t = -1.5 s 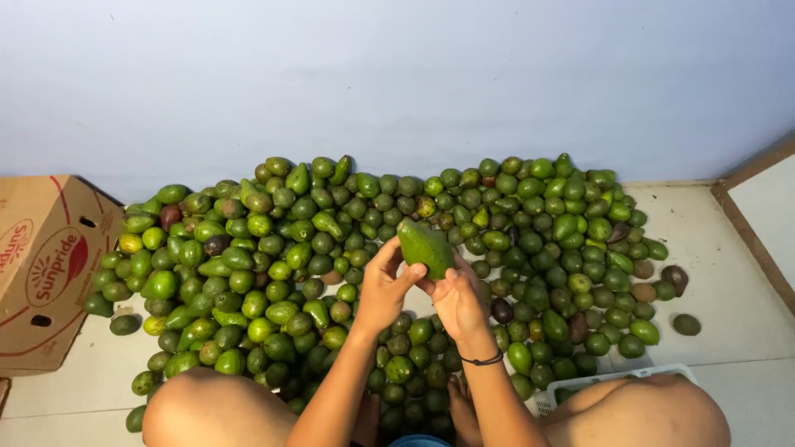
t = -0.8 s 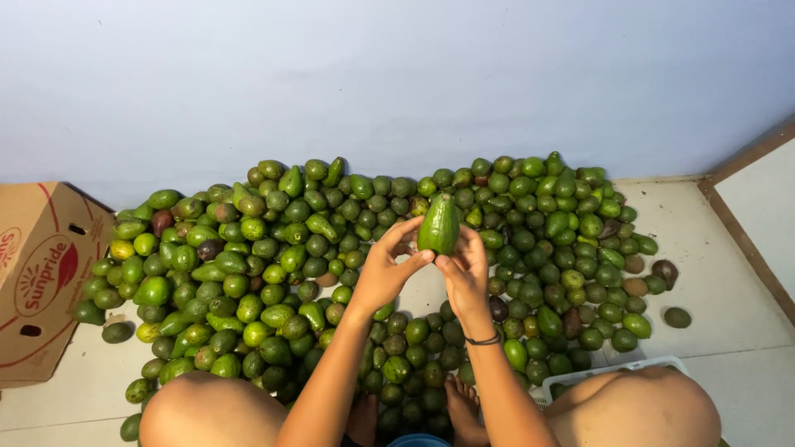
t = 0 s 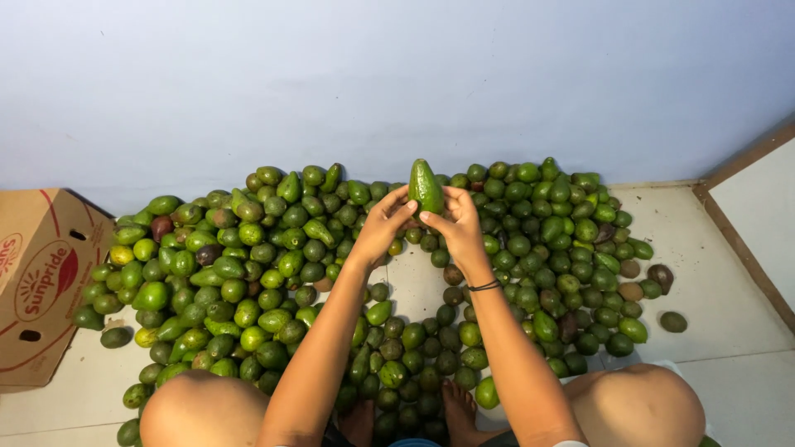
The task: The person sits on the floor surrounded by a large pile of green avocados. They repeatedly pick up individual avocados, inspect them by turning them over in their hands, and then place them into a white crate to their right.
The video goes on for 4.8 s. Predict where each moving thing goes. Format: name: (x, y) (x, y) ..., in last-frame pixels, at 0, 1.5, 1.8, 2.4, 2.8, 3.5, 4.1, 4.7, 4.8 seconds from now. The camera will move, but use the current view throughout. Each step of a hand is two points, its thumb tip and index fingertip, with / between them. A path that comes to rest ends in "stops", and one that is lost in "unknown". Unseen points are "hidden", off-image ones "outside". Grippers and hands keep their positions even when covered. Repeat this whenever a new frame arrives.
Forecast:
glossy pear-shaped green avocado: (425, 187) (534, 250) (731, 446) outside outside outside hidden hidden hidden
glossy tapered green avocado: (545, 327) (545, 327) (545, 327) (545, 327) (545, 327) (539, 314) (511, 187) (405, 196) (404, 195)
left hand: (422, 201)/(418, 184) (431, 238)/(428, 225) (418, 298)/(413, 288) (413, 311)/(405, 302) (410, 315)/(402, 306) (497, 316)/(488, 314) (490, 201)/(491, 181) (415, 208)/(392, 186) (412, 204)/(390, 185)
right hand: (418, 215)/(438, 187) (513, 265)/(548, 234) (701, 444)/outside outside outside (527, 317)/(543, 310) (515, 203)/(522, 178) (405, 227)/(424, 186) (402, 221)/(422, 182)

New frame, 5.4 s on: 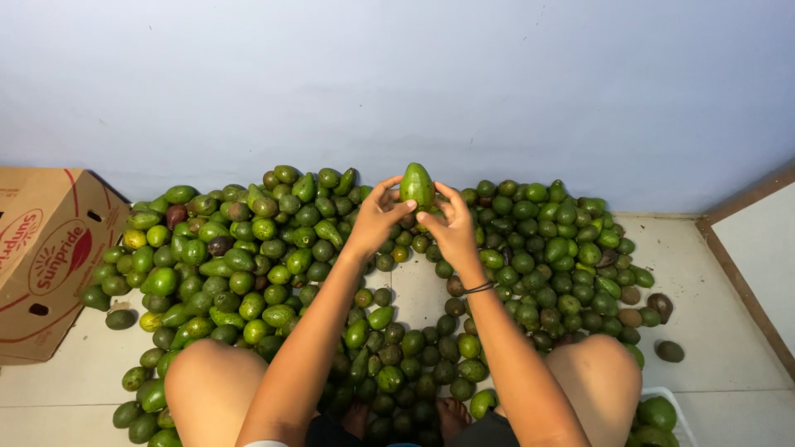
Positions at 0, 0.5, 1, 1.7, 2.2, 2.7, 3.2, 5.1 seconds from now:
glossy tapered green avocado: (417, 187) (422, 182) (421, 186) (413, 195) (412, 197) (409, 196) (403, 196) hidden
left hand: (418, 204)/(406, 177) (410, 189)/(410, 179) (429, 200)/(407, 183) (397, 182)/(398, 186) (392, 179)/(417, 192) (392, 191)/(403, 182) (385, 184)/(409, 198) (394, 320)/(387, 312)
right hand: (420, 213)/(438, 182) (420, 195)/(433, 183) (412, 206)/(438, 176) (402, 211)/(427, 173) (397, 215)/(423, 180) (405, 214)/(424, 177) (396, 222)/(410, 175) unknown

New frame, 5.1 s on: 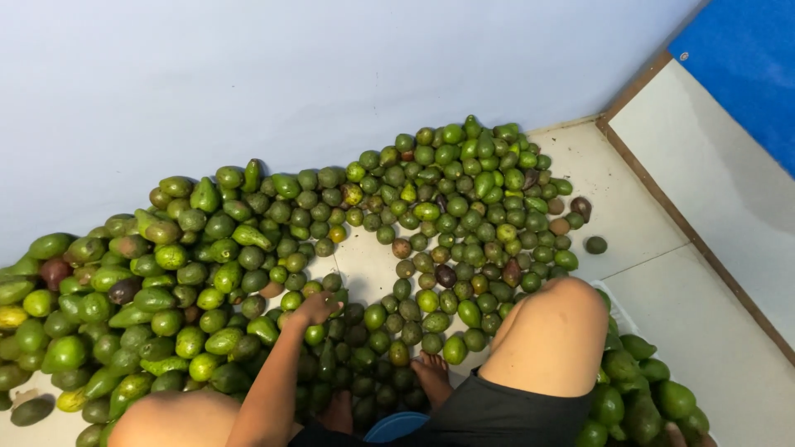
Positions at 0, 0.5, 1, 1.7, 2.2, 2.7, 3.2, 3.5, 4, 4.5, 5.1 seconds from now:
round dull dark-green avocado: hidden hidden (453, 199) (367, 155) (328, 218) (326, 219) (320, 203) (320, 198) (317, 203) (322, 202) (327, 205)
left hand: (341, 304)/(333, 297) (335, 299)/(327, 294) (352, 289)/(347, 290) (339, 189)/(336, 173) (309, 232)/(319, 202) (340, 242)/(305, 217) (325, 221)/(305, 182) (341, 213)/(304, 192) (294, 192)/(327, 190) (313, 198)/(312, 187) (299, 203)/(300, 184)

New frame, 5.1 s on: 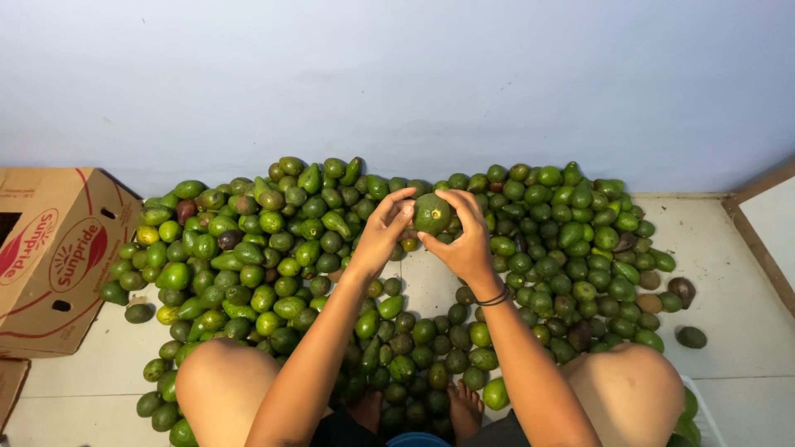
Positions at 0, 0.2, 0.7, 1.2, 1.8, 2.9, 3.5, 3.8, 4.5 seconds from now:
round dull dark-green avocado: (432, 214) (432, 215) (431, 208) (422, 209) (445, 221) outside hidden hidden hidden
shiny bright green oval avocado: (549, 175) (549, 175) (549, 175) (549, 175) (549, 175) (549, 175) (549, 175) (551, 174) (475, 202)
left hand: (410, 206)/(412, 189) (412, 211)/(418, 194) (413, 212)/(416, 193) (399, 198)/(432, 210) (429, 230)/(436, 202) (420, 241)/(423, 239) (401, 262)/(403, 263) (389, 261)/(391, 263) (433, 217)/(436, 203)
right hand: (422, 230)/(438, 191) (421, 230)/(433, 194) (427, 224)/(441, 186) (415, 229)/(432, 193) (437, 240)/(461, 201) outside (549, 175)/(562, 161) (542, 174)/(554, 163) (476, 214)/(490, 183)

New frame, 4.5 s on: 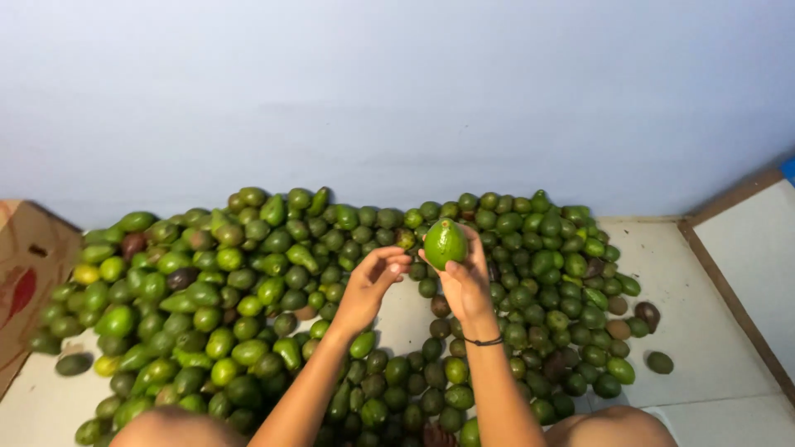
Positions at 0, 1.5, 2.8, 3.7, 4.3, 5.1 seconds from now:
shiny bright green oval avocado: (445, 243) (410, 289) (404, 281) (402, 245) (390, 244) (450, 288)
left hand: (399, 266)/(403, 249) (424, 325)/(401, 265) (379, 281)/(412, 292) (378, 239)/(403, 251) (391, 243)/(385, 235) (409, 284)/(411, 273)
right hand: (446, 261)/(460, 227) (433, 279)/(415, 277) (407, 321)/(437, 258) (383, 281)/(412, 232) (384, 265)/(405, 235) (440, 310)/(462, 268)

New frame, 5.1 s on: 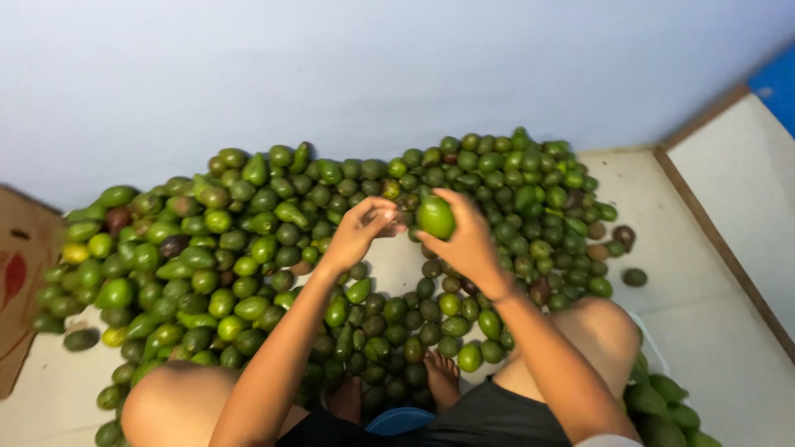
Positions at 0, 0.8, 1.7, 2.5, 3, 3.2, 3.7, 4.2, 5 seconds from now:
shiny bright green oval avocado: (435, 217) outside (681, 401) hidden hidden hidden hidden hidden hidden
small round glossy green avocado: hidden (494, 160) (494, 160) (486, 154) (424, 170) (402, 188) (376, 188) (360, 189) (372, 188)
left hand: (395, 213)/(396, 204) (383, 262)/(379, 262) (374, 268)/(371, 266) (351, 260)/(350, 261) (412, 184)/(403, 157) (401, 202)/(390, 170) (379, 197)/(361, 176) (365, 194)/(345, 181) (370, 203)/(357, 171)
right hand: (425, 234)/(443, 192) (661, 430)/(704, 425) (614, 364)/(615, 343) (483, 163)/(485, 146) (440, 164)/(427, 157) (420, 182)/(411, 168) (371, 207)/(393, 170) (359, 213)/(381, 170) (373, 208)/(387, 169)

